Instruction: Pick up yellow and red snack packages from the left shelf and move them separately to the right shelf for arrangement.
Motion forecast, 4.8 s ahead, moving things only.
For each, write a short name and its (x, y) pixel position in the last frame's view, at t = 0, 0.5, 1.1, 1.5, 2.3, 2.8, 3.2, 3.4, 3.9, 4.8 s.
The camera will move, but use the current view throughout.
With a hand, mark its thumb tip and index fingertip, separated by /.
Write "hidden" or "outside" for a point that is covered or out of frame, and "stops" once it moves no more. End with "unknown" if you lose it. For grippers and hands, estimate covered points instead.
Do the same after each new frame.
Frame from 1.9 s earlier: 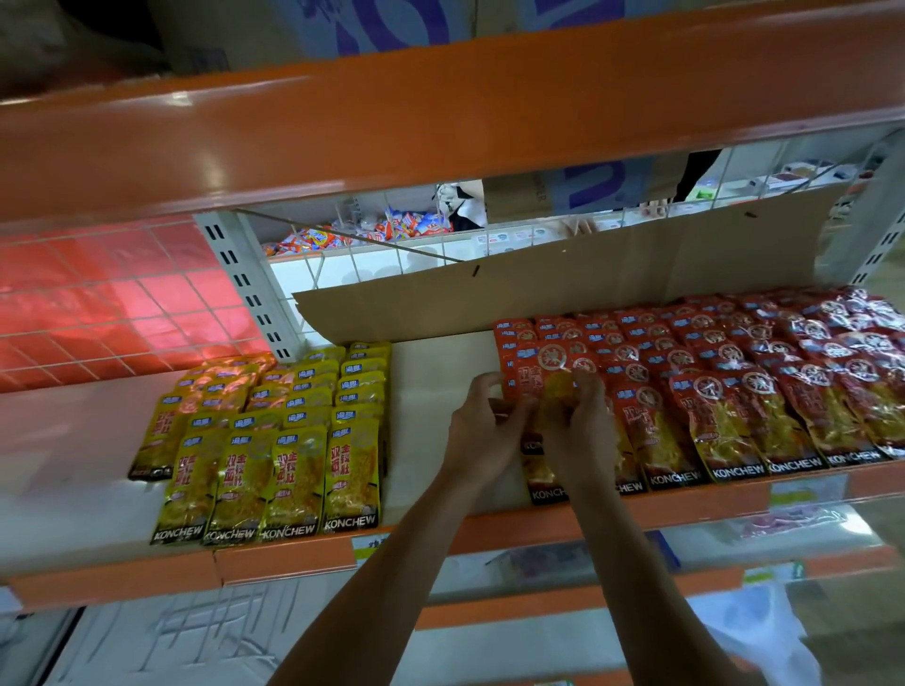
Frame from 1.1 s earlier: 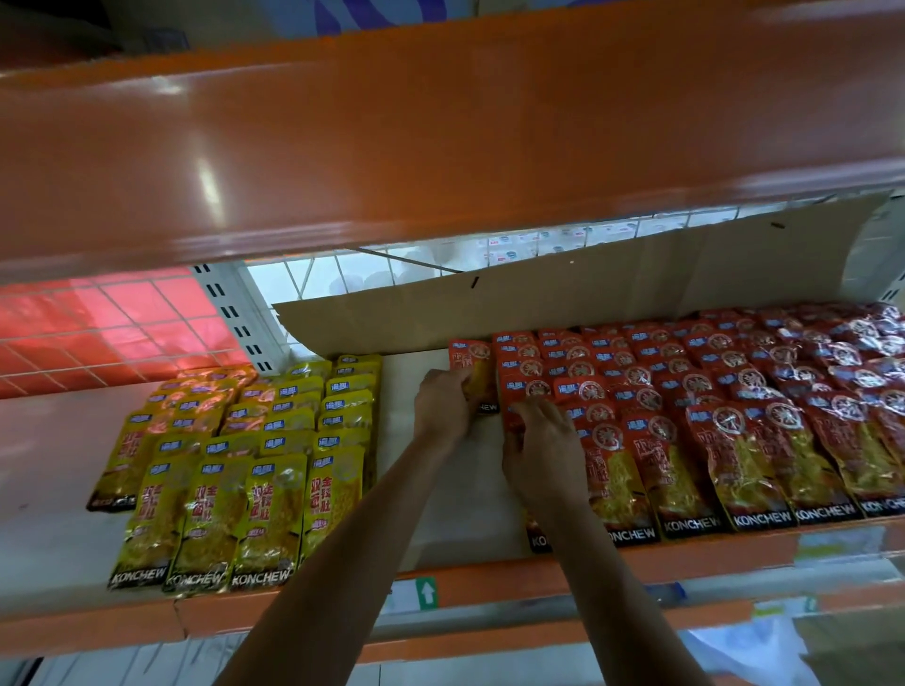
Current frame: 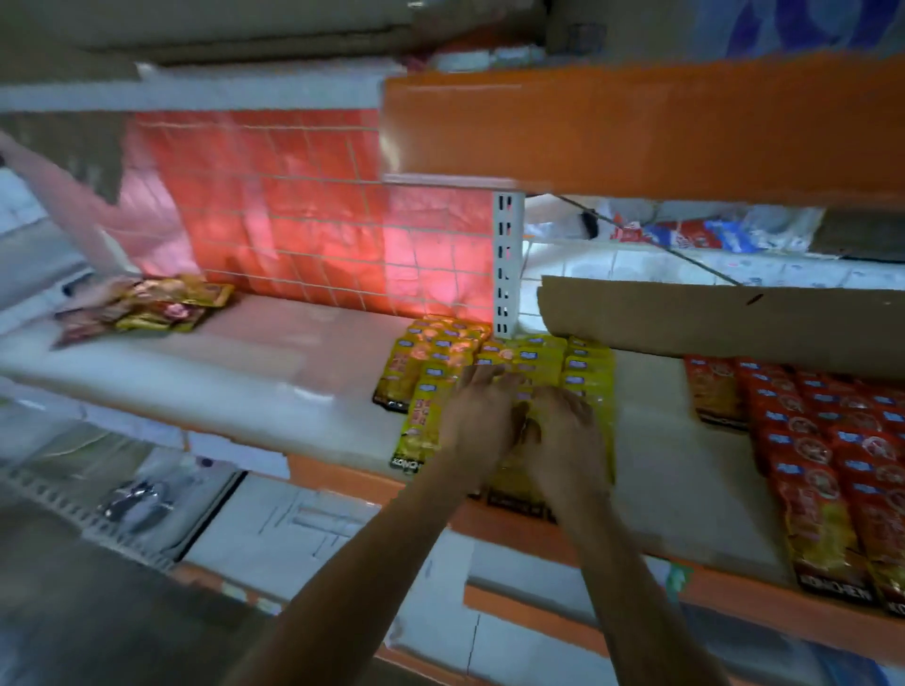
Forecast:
red snack packet: hidden hidden hidden hidden (82, 277) (79, 298) (173, 332) (237, 344) (407, 362) (422, 363)
yellow snack packet: hidden hidden hidden hidden (187, 299) (206, 339) (268, 370) (283, 400) (377, 387) (393, 392)
left hand: (513, 412)/(515, 382) (251, 396)/(243, 371) (151, 330)/(135, 329) (152, 314)/(138, 310) (122, 316)/(105, 309) (144, 331)/(126, 325) (228, 370)/(239, 360) (283, 392)/(291, 382) (364, 392)/(373, 384) (378, 391)/(393, 372)
right hand: (534, 431)/(527, 401) (272, 432)/(281, 396) (195, 343)/(199, 314) (188, 310)/(199, 286) (191, 312)/(194, 308) (203, 341)/(214, 345) (272, 355)/(272, 346) (286, 356)/(290, 363) (446, 379)/(437, 372) (445, 392)/(447, 371)

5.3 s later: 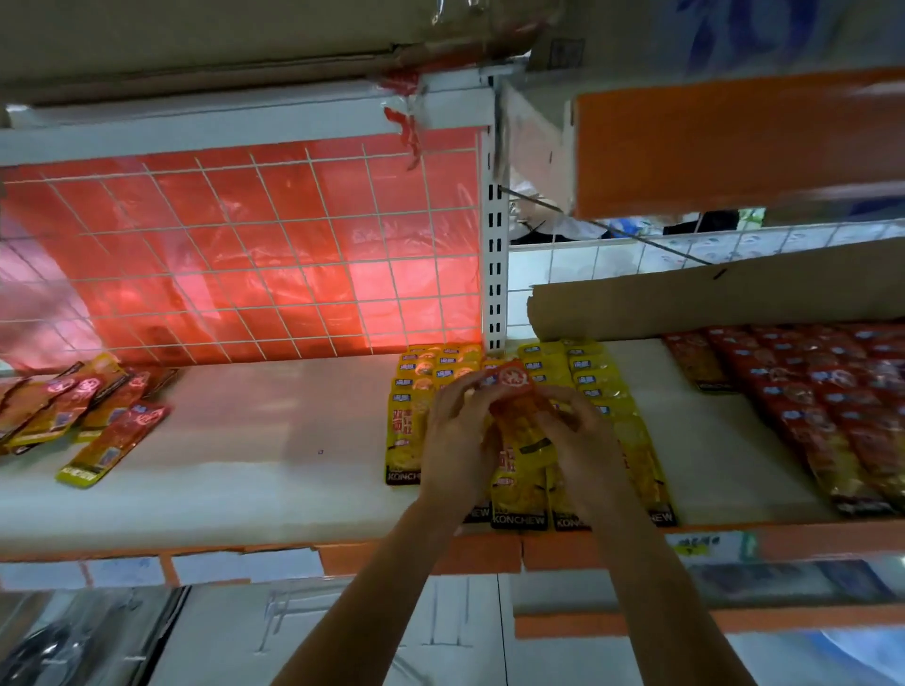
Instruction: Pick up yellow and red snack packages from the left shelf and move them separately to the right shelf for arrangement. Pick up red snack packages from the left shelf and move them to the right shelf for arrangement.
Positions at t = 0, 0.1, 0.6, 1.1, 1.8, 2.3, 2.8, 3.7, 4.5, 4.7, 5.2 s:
red snack packet: (519, 407) (537, 402) (639, 374) (685, 377) (703, 373) stops
red snack packet: (113, 444) (113, 444) (113, 444) (113, 444) (113, 444) (113, 444) (113, 444) (113, 444) (113, 444) (112, 436) (99, 459)
red snack packet: (116, 403) (116, 403) (116, 403) (116, 403) (116, 403) (116, 403) (116, 403) (116, 403) (114, 393) (125, 394) (147, 418)
left hand: (486, 428)/(503, 380) (497, 412)/(497, 370) (628, 375)/(651, 392) (680, 365)/(669, 366) (696, 357)/(679, 365) (695, 355)/(674, 351) (535, 392)/(518, 384) (132, 476)/(87, 454) (99, 462)/(97, 469) (68, 459)/(64, 472) (60, 457)/(82, 459)
right hand: (534, 412)/(530, 388) (557, 414)/(557, 389) (642, 391)/(618, 386) (775, 372)/(757, 358) (764, 371)/(755, 355) (751, 358)/(742, 346) (545, 423)/(534, 392) (162, 472)/(168, 438) (97, 407)/(115, 413) (113, 402)/(136, 412) (138, 444)/(162, 420)

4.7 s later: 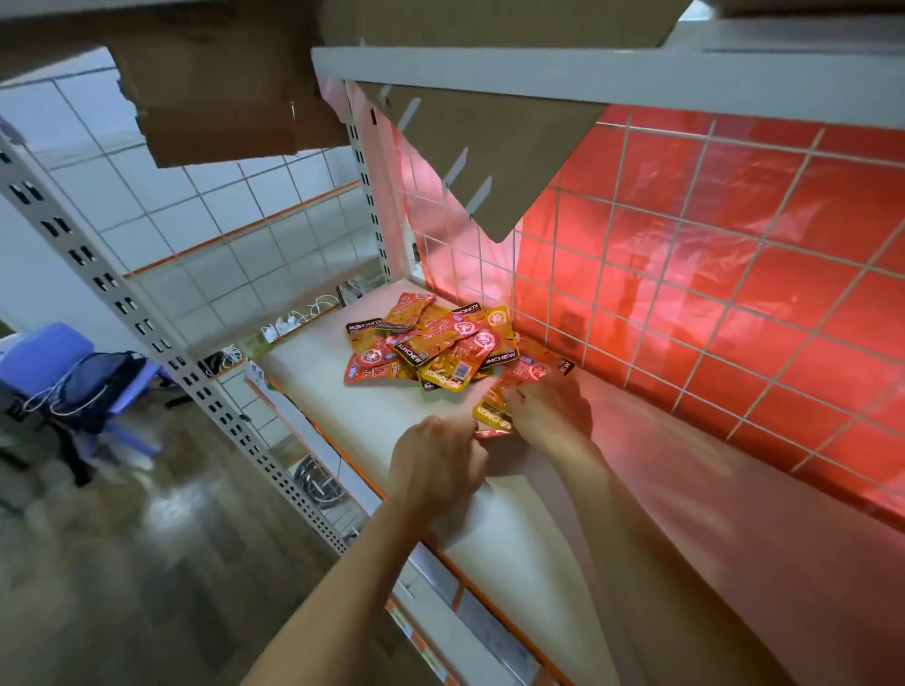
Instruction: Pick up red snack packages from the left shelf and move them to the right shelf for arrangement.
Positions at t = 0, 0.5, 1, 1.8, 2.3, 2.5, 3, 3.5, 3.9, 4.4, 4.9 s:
red snack packet: (493, 414) (481, 438) (508, 523) outside hidden hidden hidden hidden hidden hidden hidden
red snack packet: (520, 378) (548, 439) (596, 568) outside hidden hidden hidden hidden hidden hidden hidden
left hand: (472, 440)/(460, 447) (471, 440)/(483, 449) (506, 545)/(513, 542) outside unknown
right hand: (512, 386)/(518, 398) (531, 461)/(555, 441) (596, 571)/(603, 541) outside unknown

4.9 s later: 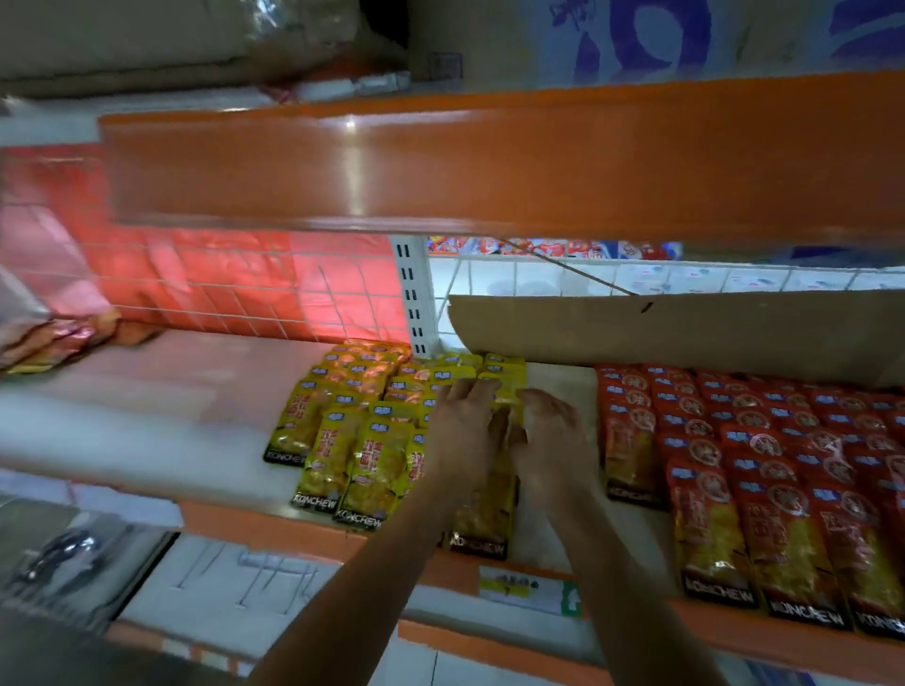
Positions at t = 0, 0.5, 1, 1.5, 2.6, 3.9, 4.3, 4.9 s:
red snack packet: (46, 350) (46, 350) (46, 350) (59, 341) (205, 339) (611, 469) (631, 479) (622, 445)
red snack packet: (134, 332) (134, 332) (134, 332) (134, 331) (252, 339) (685, 459) (718, 471) (648, 472)
left hand: (500, 408)/(495, 389) (249, 374)/(244, 358) (106, 364)/(80, 350) (75, 364)/(50, 350) (209, 331)/(219, 336) (603, 450)/(596, 459) (624, 461)/(604, 459) (641, 452)/(628, 424)
right hand: (521, 427)/(520, 391) (264, 406)/(264, 373) (121, 367)/(134, 337) (98, 359)/(113, 324) (252, 334)/(242, 337) (717, 435)/(692, 426) (736, 465)/(730, 473) (670, 448)/(655, 442)

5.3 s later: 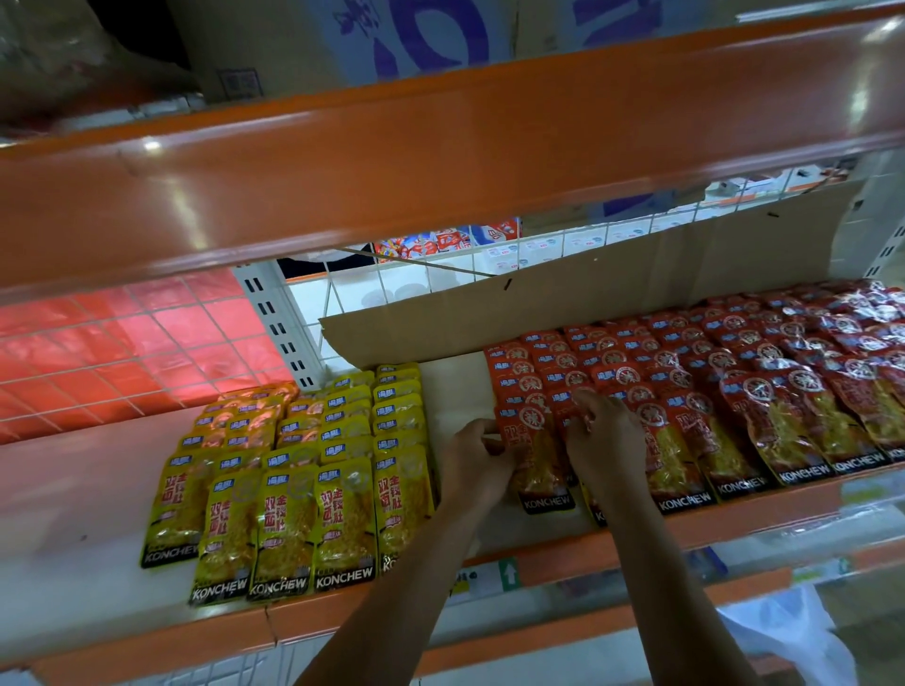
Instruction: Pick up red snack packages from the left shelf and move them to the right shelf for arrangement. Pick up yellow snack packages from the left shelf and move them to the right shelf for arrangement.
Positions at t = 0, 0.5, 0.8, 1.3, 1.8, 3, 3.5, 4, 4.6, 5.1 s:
red snack packet: outside outside outside outside outside outside outside outside outside (123, 434)
red snack packet: hidden hidden hidden hidden hidden hidden outside outside outside (118, 427)
left hand: (524, 439)/(509, 425) (543, 452)/(511, 435) (510, 424)/(491, 415) (314, 432)/(312, 406) (10, 480)/(4, 461) outside outside outside outside (130, 420)/(153, 415)
right hand: (577, 419)/(575, 389) (570, 419)/(565, 388) (544, 420)/(539, 388) (335, 448)/(326, 414) (34, 503)/(32, 462) outside outside outside (50, 471)/outside (171, 425)/(130, 409)

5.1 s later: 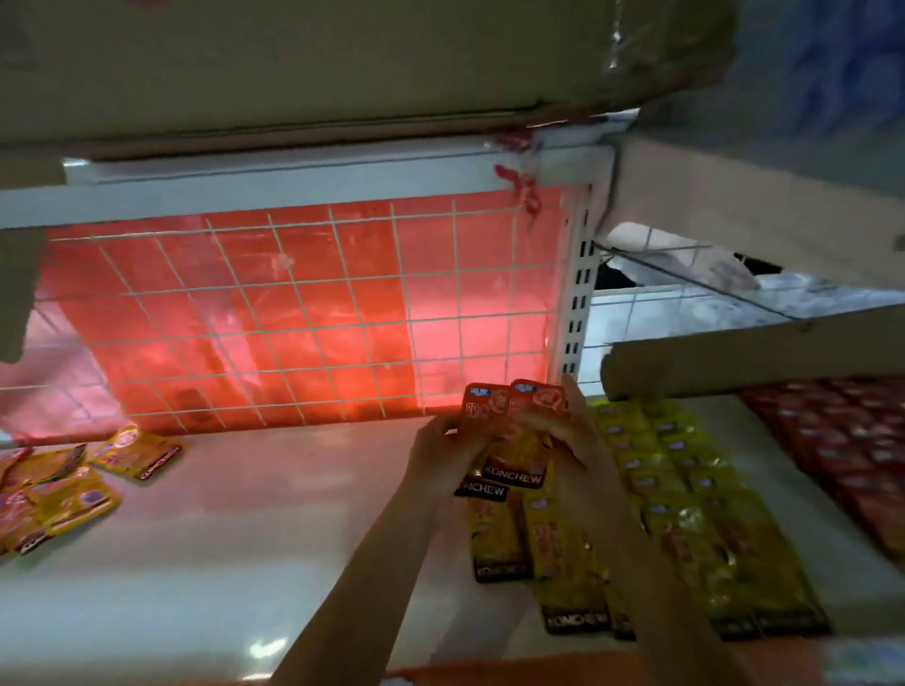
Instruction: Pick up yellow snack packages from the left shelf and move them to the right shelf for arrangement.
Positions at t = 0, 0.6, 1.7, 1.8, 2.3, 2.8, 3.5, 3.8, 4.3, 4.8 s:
red snack packet: (485, 438) (755, 433) (746, 414) (746, 416) (749, 399) hidden hidden hidden hidden hidden
red snack packet: (526, 433) (805, 435) (874, 424) (871, 421) (800, 423) (792, 439) (784, 432) (790, 438) hidden hidden
left hand: (514, 426)/(495, 422) (727, 422)/(726, 421) (769, 413)/(755, 427) (771, 414)/(755, 419) (763, 420)/(744, 385) (731, 431)/(725, 426) (739, 419)/(733, 408) (653, 414)/(633, 396) (387, 430)/(372, 417) (139, 485)/(101, 485)
right hand: (532, 435)/(503, 415) (778, 436)/(819, 381) (882, 413)/(862, 407) (876, 409)/(858, 406) (828, 415)/(812, 390) (822, 426)/(807, 403) (783, 424)/(768, 405) (675, 429)/(657, 392) (400, 460)/(386, 416) (170, 484)/(177, 448)

